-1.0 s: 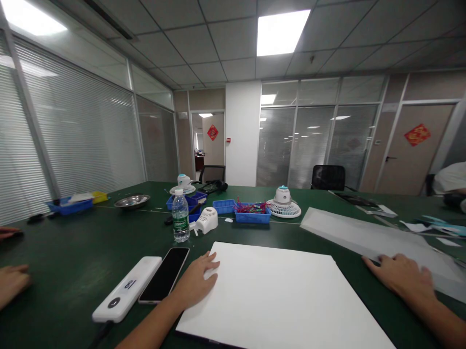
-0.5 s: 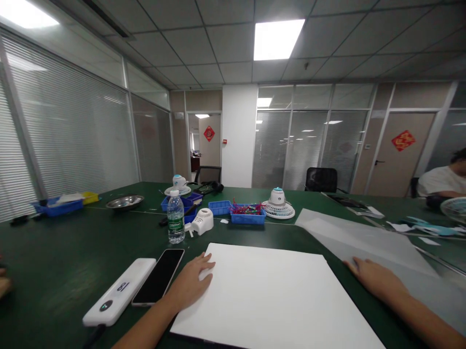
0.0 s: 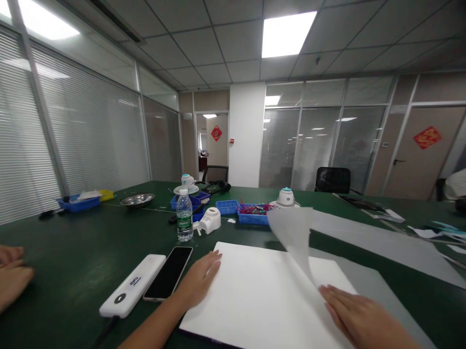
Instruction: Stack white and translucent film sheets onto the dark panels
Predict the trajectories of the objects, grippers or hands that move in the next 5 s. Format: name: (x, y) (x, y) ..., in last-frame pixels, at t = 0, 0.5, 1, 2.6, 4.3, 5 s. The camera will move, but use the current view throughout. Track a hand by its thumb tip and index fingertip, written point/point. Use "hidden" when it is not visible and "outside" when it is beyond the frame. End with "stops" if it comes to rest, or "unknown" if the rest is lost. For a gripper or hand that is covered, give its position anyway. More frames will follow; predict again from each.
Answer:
dark glossy panel: hidden hidden hidden hidden (289, 293) (311, 303)
white sheet: (266, 296) (266, 296) (266, 296) (266, 296) (284, 288) (316, 279)
translucent film sheet: (328, 276) (293, 301) (286, 294) hidden hidden hidden
translucent film sheet: (379, 239) (379, 239) (381, 241) hidden (284, 288) (311, 280)
left hand: (220, 265)/(224, 256) (213, 253)/(221, 253) (219, 279)/(228, 261) (216, 277)/(221, 257) (221, 270)/(225, 259) (228, 279)/(234, 262)
right hand: (332, 314)/(324, 299) outside/(294, 331) (357, 250)/(366, 243) unknown

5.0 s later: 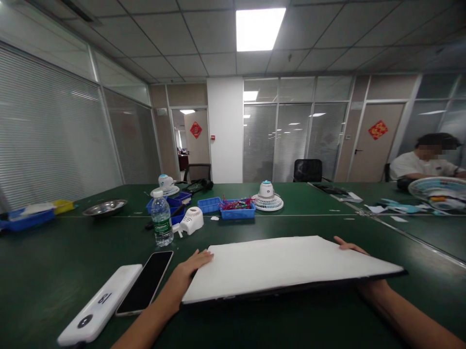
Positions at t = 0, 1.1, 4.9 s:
dark glossy panel: (284, 285) (324, 267) (249, 295)
white sheet: (280, 265) (316, 253) (384, 242)
translucent film sheet: (280, 265) (317, 254) hidden
left hand: (207, 277)/(213, 259) (203, 266)/(202, 241) (201, 269)/(202, 256)
right hand: (348, 252)/(343, 252) (348, 278)/(330, 266) (265, 324)/(259, 303)

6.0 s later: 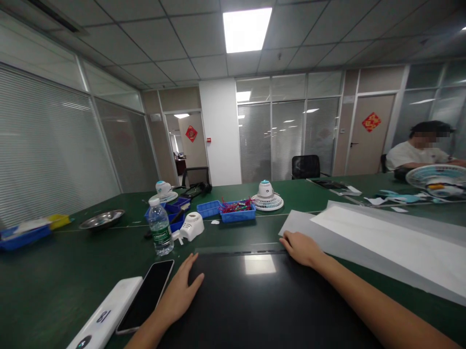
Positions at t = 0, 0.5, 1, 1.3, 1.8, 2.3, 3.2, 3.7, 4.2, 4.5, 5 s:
translucent film sheet: hidden hidden hidden hidden (425, 239) (425, 239) (430, 248) (350, 265) (275, 299) (267, 304) (267, 304)
translucent film sheet: (353, 247) (353, 247) (353, 247) (355, 249) (328, 282) (270, 297) (270, 297) (270, 297) hidden hidden hidden
left hand: (202, 272)/(197, 254) (201, 280)/(199, 262) (206, 285)/(201, 263) (211, 296)/(214, 268) (210, 279)/(209, 265) (205, 291)/(214, 270) (212, 285)/(213, 266) (208, 285)/(208, 267) (204, 293)/(205, 262) (207, 284)/(209, 269) (207, 281)/(207, 268)
right hand: (280, 243)/(286, 242) (281, 248)/(288, 251) (288, 242)/(288, 239) (305, 244)/(308, 239) (283, 301)/(285, 304) (326, 252)/(320, 236) (376, 247)/(368, 240) (330, 280)/(314, 274) (309, 316)/(291, 292) (362, 247)/(367, 237) (364, 251)/(361, 251)

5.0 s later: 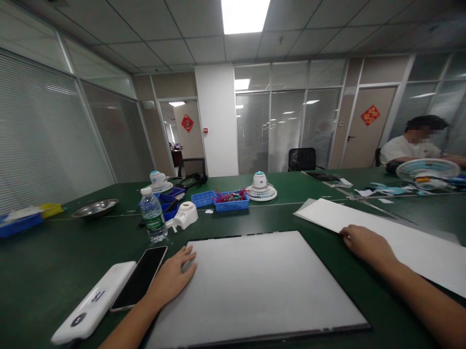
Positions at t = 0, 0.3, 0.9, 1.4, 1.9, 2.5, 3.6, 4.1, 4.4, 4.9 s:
white sheet: (386, 238) (386, 238) (386, 238) (386, 238) (325, 252) (279, 263) (238, 278) (243, 282) (247, 279) (247, 279)
translucent film sheet: (382, 233) (387, 238) (256, 272) (243, 282) (254, 283) (254, 283) hidden hidden hidden hidden
left hand: (196, 265)/(197, 253) (196, 263)/(197, 252) (194, 260)/(196, 251) (193, 263)/(195, 250) (197, 262)/(200, 254) (194, 258)/(197, 248) (185, 270)/(192, 250) (185, 273)/(196, 251) (187, 277)/(199, 255) (183, 278)/(197, 253)
right hand: (346, 237)/(343, 237) (339, 233)/(341, 234) (283, 281)/(278, 266) (286, 279)/(279, 262) unknown

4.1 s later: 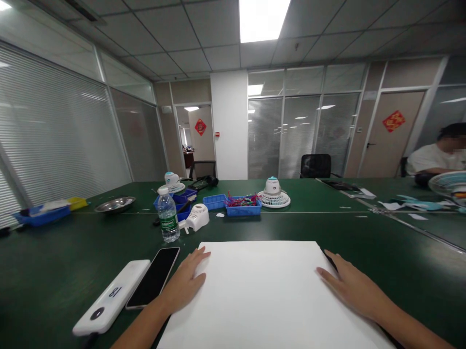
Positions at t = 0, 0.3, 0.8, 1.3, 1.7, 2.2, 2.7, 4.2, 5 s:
dark glossy panel: hidden hidden hidden hidden hidden hidden hidden (369, 264) (404, 247)
white sheet: (264, 294) (267, 291) (267, 291) (267, 291) (266, 288) (277, 286) (292, 282) hidden hidden
left hand: (200, 276)/(210, 254) (202, 280)/(214, 258) (198, 281)/(211, 256) (195, 283)/(209, 257) (197, 282)/(210, 256) (196, 265)/(210, 253) (214, 275)/(225, 259) (208, 269)/(207, 249) (212, 265)/(206, 245)
right hand: (320, 269)/(325, 253) (336, 263)/(326, 243) (328, 257)/(326, 233) (345, 258)/(336, 233) (336, 251)/(327, 237) (340, 257)/(331, 242) (355, 254)/(347, 244) (401, 264)/(388, 245) (396, 214)/(389, 210)

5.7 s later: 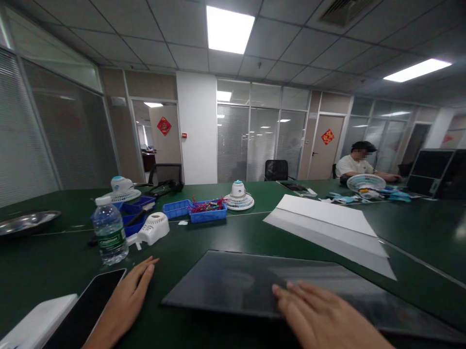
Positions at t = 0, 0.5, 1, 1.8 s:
dark glossy panel: (273, 283) (227, 296) stops
white sheet: (328, 217) (328, 217) (328, 217) (313, 243)
left hand: (151, 268)/(156, 261) (168, 290)/(166, 269) (164, 278)/(157, 264) (160, 279)/(158, 267)
right hand: (296, 316)/(276, 300) (288, 242)/(287, 229) (315, 227)/(325, 226) (294, 240)/(293, 242)

